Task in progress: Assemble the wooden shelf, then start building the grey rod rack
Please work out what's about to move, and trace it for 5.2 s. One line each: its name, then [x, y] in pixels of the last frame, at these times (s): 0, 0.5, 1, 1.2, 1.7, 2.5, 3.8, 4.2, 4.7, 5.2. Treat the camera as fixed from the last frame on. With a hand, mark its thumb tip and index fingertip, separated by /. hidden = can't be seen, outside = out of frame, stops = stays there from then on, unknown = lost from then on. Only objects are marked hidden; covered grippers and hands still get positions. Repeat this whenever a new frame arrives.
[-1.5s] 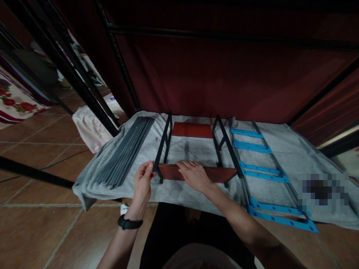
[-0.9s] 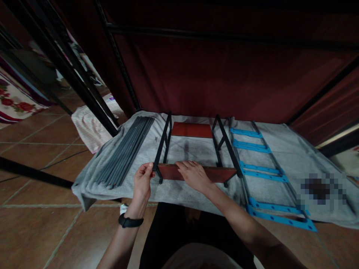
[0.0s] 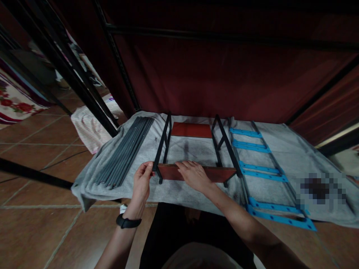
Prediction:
left hand: [153, 164]/[153, 165] [153, 164]/[153, 165] [154, 165]/[153, 164] [154, 165]/[154, 164] [154, 164]/[154, 165] [153, 164]/[153, 165] [153, 165]/[153, 165] [153, 165]/[153, 164] [153, 165]/[153, 163] [145, 169]/[147, 168]
right hand: [180, 171]/[176, 166] [180, 170]/[176, 166] [180, 170]/[176, 165] [180, 170]/[176, 165] [180, 170]/[176, 165] [180, 171]/[176, 165] [180, 171]/[176, 165] [180, 171]/[175, 164] [185, 171]/[176, 164] [190, 174]/[179, 165]

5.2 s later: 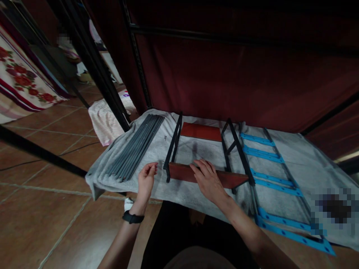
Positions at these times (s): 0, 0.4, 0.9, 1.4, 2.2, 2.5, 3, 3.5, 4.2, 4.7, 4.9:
small metal hex key: [158, 164] [151, 166] [151, 165] [149, 177] [218, 212] [242, 216] [262, 191] [260, 178] [257, 175] [255, 174] [254, 174]
left hand: [155, 166]/[157, 165] [147, 173]/[149, 169] [151, 168]/[150, 167] [148, 176]/[145, 180] [224, 218]/[218, 219] [232, 211]/[227, 212] [242, 182]/[242, 173] [247, 180]/[248, 171] [247, 179]/[249, 171] [247, 177]/[244, 172] [246, 176]/[243, 172]
right hand: [200, 176]/[190, 166] [202, 195]/[190, 187] [200, 212]/[189, 206] [198, 212]/[190, 204] [223, 212]/[214, 212] [247, 211]/[237, 212] [265, 196]/[257, 191] [262, 182]/[256, 178] [259, 177]/[252, 173] [257, 176]/[250, 172] [257, 176]/[251, 172]

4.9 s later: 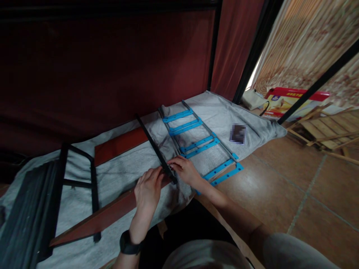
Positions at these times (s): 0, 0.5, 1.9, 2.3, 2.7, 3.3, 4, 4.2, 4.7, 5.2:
left hand: [161, 175]/[162, 169] [160, 174]/[161, 169] [161, 174]/[161, 169] [160, 175]/[162, 169] [161, 175]/[161, 169] [159, 176]/[162, 169] [154, 181]/[154, 174] stops
right hand: [172, 165]/[166, 165] [171, 165]/[166, 168] [169, 164]/[169, 167] [168, 161]/[173, 170] [170, 163]/[167, 161] [170, 166]/[171, 169] [171, 166]/[171, 169] [172, 166]/[170, 163] [171, 167]/[170, 164] [170, 166]/[171, 170]

